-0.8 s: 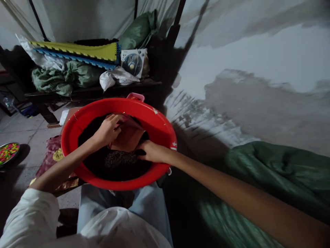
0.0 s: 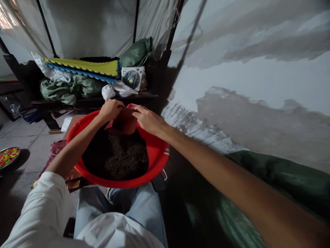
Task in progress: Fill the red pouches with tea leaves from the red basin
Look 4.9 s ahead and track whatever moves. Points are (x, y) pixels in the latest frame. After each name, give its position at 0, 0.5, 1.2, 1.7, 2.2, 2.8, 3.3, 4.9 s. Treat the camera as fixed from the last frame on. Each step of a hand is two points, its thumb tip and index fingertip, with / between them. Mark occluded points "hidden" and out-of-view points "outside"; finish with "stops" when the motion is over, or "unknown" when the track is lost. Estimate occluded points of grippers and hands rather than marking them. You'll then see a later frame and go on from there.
red pouch with gold label: (124, 121) (120, 132) (120, 133) (114, 131) (110, 134) (108, 135) (111, 136) (83, 109)
left hand: (121, 108)/(125, 108) (117, 106)/(113, 112) (98, 119)/(98, 119) (98, 116)/(98, 116) (98, 121)/(98, 121) (105, 120)/(105, 121) (108, 120)/(108, 121) (72, 85)/(58, 86)
right hand: (137, 119)/(128, 117) (134, 115)/(134, 112) (135, 114)/(138, 107) (132, 115)/(131, 115) (120, 118)/(119, 117) (116, 117)/(112, 117) (114, 118)/(115, 120) (94, 80)/(93, 83)

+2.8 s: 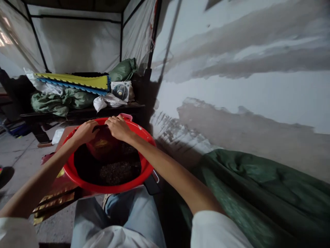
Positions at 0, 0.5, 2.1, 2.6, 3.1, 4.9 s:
red pouch with gold label: (103, 143) (106, 144) (80, 119) (20, 209) outside hidden
left hand: (100, 129)/(100, 130) (103, 129)/(102, 130) (71, 99)/(57, 100) unknown
right hand: (109, 126)/(106, 126) (108, 127)/(108, 129) (91, 96)/(90, 97) (106, 180)/(100, 167) (113, 186)/(106, 178) (128, 139)/(115, 137)

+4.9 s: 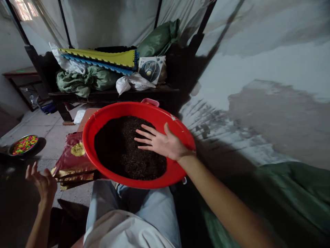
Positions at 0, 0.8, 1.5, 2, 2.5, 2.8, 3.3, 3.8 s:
left hand: (53, 166)/(41, 159) (126, 147)/(126, 142) (130, 109)/(128, 98) (130, 115)/(128, 100) (118, 108)/(114, 99) (150, 152)/(164, 142) (134, 123)/(131, 116) (148, 141)/(149, 119)
right hand: (160, 127)/(141, 124) (135, 147)/(133, 141) (145, 116)/(137, 108) (130, 137)/(123, 120) unknown

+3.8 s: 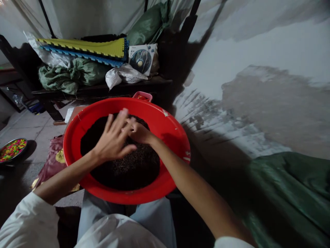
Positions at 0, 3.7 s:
left hand: (135, 146)/(135, 120) (115, 142)/(112, 131)

